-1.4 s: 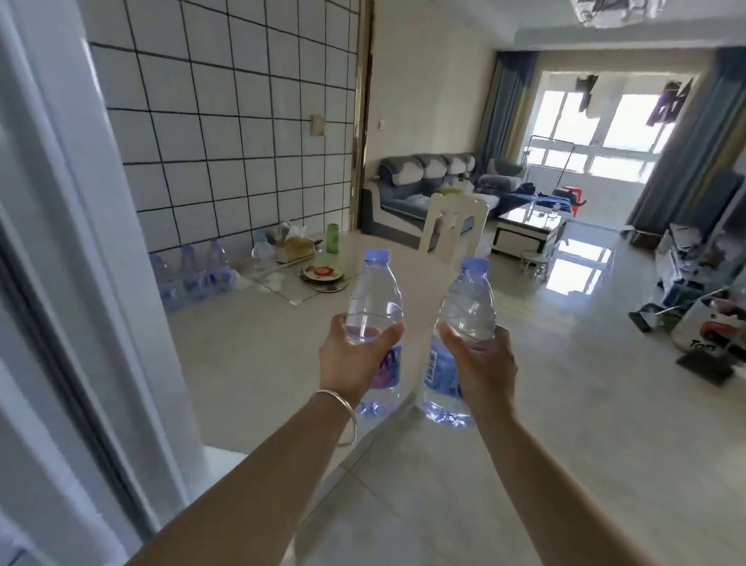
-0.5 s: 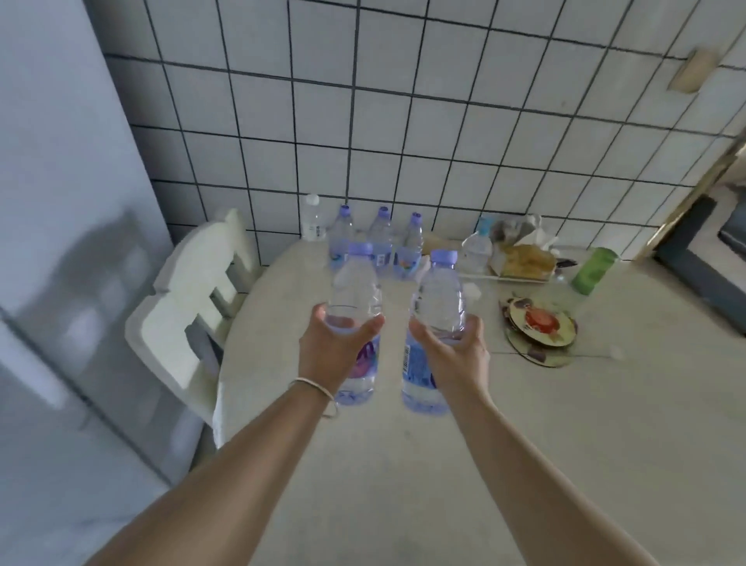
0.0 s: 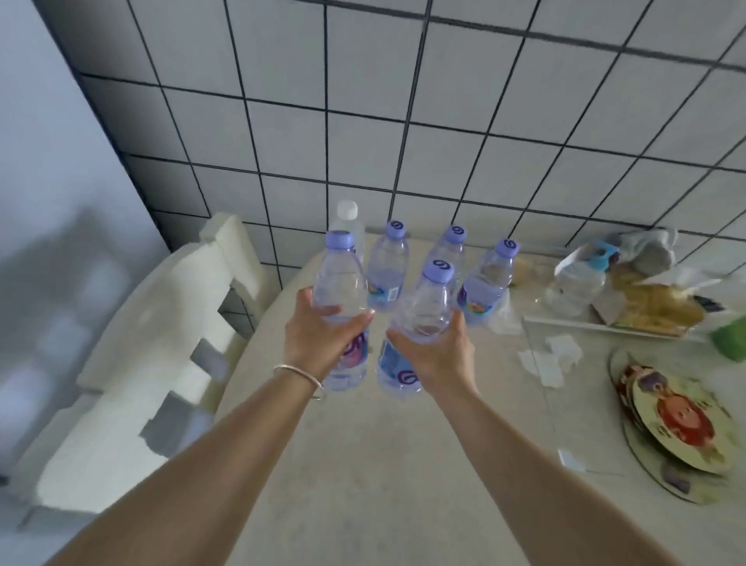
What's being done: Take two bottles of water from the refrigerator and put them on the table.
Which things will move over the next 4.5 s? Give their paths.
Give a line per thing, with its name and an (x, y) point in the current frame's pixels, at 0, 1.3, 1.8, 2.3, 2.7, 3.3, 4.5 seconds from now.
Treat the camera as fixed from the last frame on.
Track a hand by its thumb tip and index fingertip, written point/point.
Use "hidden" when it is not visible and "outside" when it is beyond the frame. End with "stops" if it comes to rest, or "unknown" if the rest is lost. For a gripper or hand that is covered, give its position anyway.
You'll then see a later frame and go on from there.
blue-capped water bottle: (342, 313) (341, 303) (341, 296) (341, 296) (341, 296) (341, 296) hidden
blue-capped water bottle: (418, 327) (386, 301) (385, 306) (385, 306) (385, 306) (385, 306) hidden
left hand: (370, 309)/(333, 298) (368, 317)/(341, 282) (415, 386)/(394, 339) outside unknown
right hand: (388, 331)/(425, 313) (372, 328)/(404, 299) (472, 398)/(501, 354) outside unknown

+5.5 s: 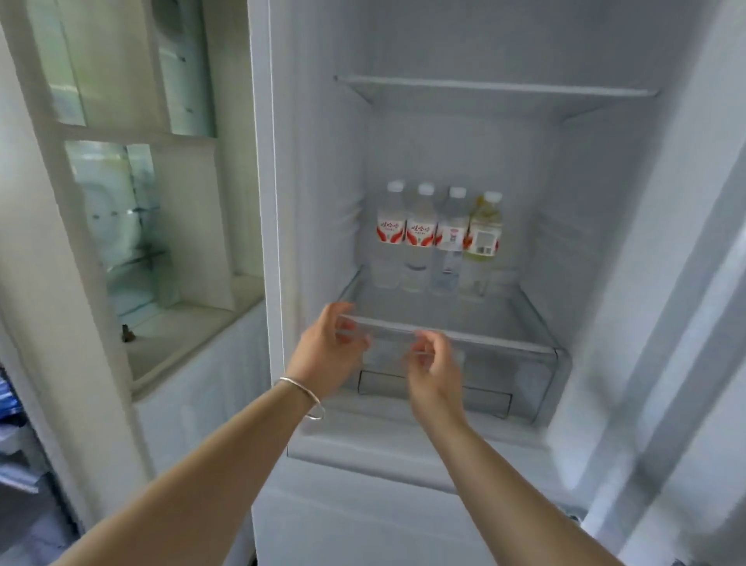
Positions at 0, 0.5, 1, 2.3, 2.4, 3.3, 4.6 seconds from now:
white-capped red-label water bottle: (390, 233) (390, 233) (392, 232) (377, 239) (378, 240) (434, 302) hidden
white-capped red-label water bottle: (421, 237) (421, 237) (421, 235) (409, 242) (411, 244) (504, 329) hidden
left hand: (367, 336)/(356, 308) (390, 274)/(380, 263) (401, 251)/(379, 239) (399, 248)/(391, 244) (402, 249)/(390, 243) (456, 345)/(432, 297) unknown
right hand: (405, 352)/(412, 333) (410, 280)/(423, 266) (409, 257)/(434, 236) (390, 244)/(414, 243) (389, 246)/(416, 240) (468, 321)/(505, 320) unknown

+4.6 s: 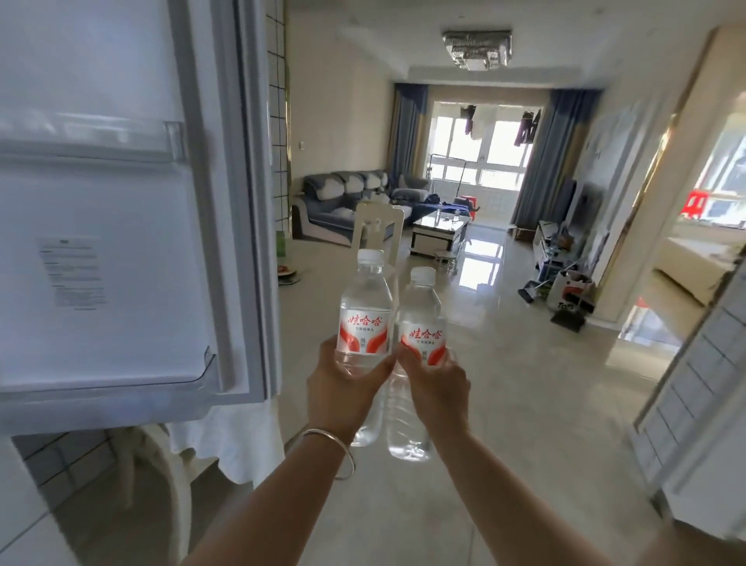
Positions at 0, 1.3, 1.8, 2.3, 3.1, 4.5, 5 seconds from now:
white-capped red-label water bottle: (364, 344) (296, 219) (220, 228) (193, 258) (183, 274) (193, 273) (193, 273)
white-capped red-label water bottle: (417, 359) (317, 220) (242, 227) (212, 257) (202, 265) stops
left hand: (397, 353)/(356, 335) (309, 225)/(288, 225) (234, 235)/(215, 235) (206, 270)/(189, 260) (199, 281)/(176, 276) (289, 265)/(270, 262) (355, 283)/(337, 276)
right hand: (397, 343)/(417, 348) (308, 216)/(312, 223) (233, 231)/(239, 228) (207, 266)/(207, 263) (197, 276)/(199, 265) (303, 262)/(301, 259) (368, 273)/(365, 268)

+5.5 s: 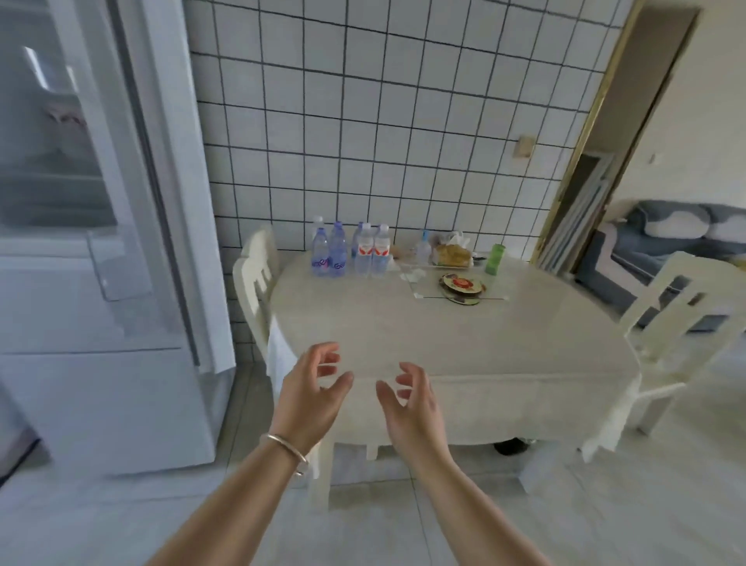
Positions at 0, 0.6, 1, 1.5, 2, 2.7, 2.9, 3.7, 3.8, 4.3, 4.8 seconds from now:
white-capped red-label water bottle: hidden (99, 124) (99, 124) (99, 124) (99, 124) (99, 124) (99, 124) (76, 111) (63, 111) outside outside
white-capped red-label water bottle: hidden (120, 126) (120, 126) (120, 126) (120, 126) (120, 126) (119, 124) (90, 106) (76, 105) outside outside
left hand: (351, 372)/(342, 345) outside outside outside (27, 148)/(26, 138) (89, 120)/(81, 111) (97, 120)/(91, 111) (78, 103)/(74, 97) (65, 99)/(64, 93) outside/(3, 115) outside
right hand: (379, 380)/(397, 360) (8, 360)/(38, 343) outside outside (44, 152)/(57, 153) (119, 129)/(142, 132) (115, 122)/(137, 121) (86, 103)/(98, 100) (71, 100)/(86, 100) outside/(16, 112) outside

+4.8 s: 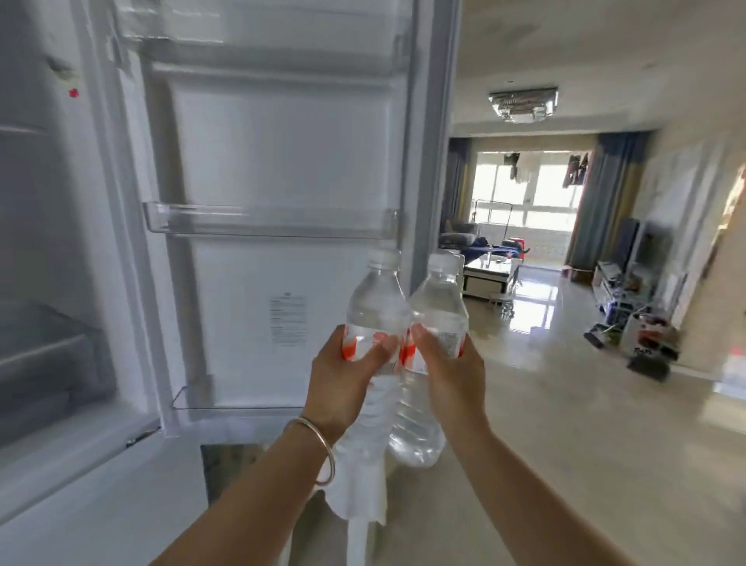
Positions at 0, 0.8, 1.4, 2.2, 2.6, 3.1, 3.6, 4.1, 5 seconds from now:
white-capped red-label water bottle: (373, 354) (538, 331) (462, 288) (331, 294) (293, 318) (278, 330) (274, 342) stops
white-capped red-label water bottle: (430, 356) (573, 333) (481, 288) (339, 290) (304, 307) (289, 322) (290, 327) stops
left hand: (398, 337)/(386, 334) (555, 315)/(543, 321) (471, 277)/(463, 282) (339, 292)/(332, 292) (306, 317)/(290, 319) (290, 331)/(272, 331) (284, 339)/(270, 349) (295, 348)/(265, 344) (396, 327)/(382, 322)
right hand: (412, 326)/(419, 327) (561, 311)/(565, 322) (470, 278)/(474, 282) (332, 291)/(332, 292) (302, 309)/(297, 313) (287, 329)/(284, 323) (286, 336)/(286, 325) (312, 327)/(308, 318) (406, 316)/(398, 309)

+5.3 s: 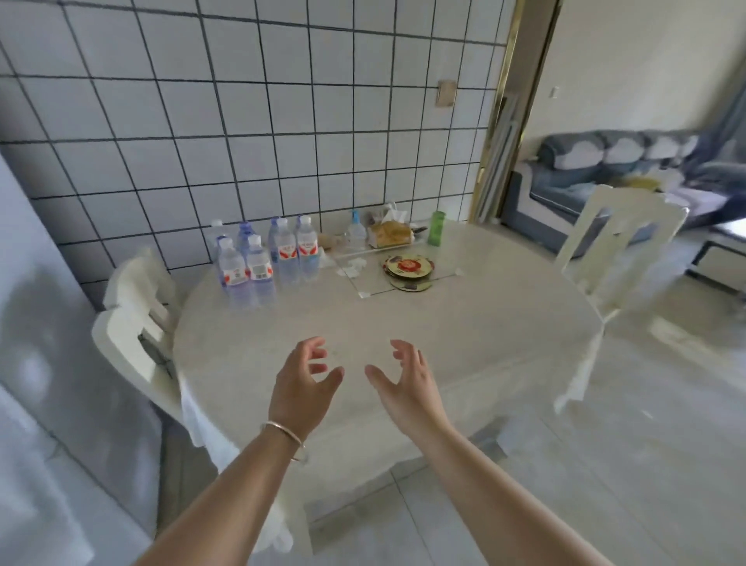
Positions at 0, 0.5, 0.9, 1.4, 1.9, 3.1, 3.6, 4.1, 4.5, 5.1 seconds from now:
left hand: (341, 367)/(324, 340) (334, 494)/(308, 447) outside unknown
right hand: (368, 362)/(390, 336) (355, 510)/(380, 446) outside unknown

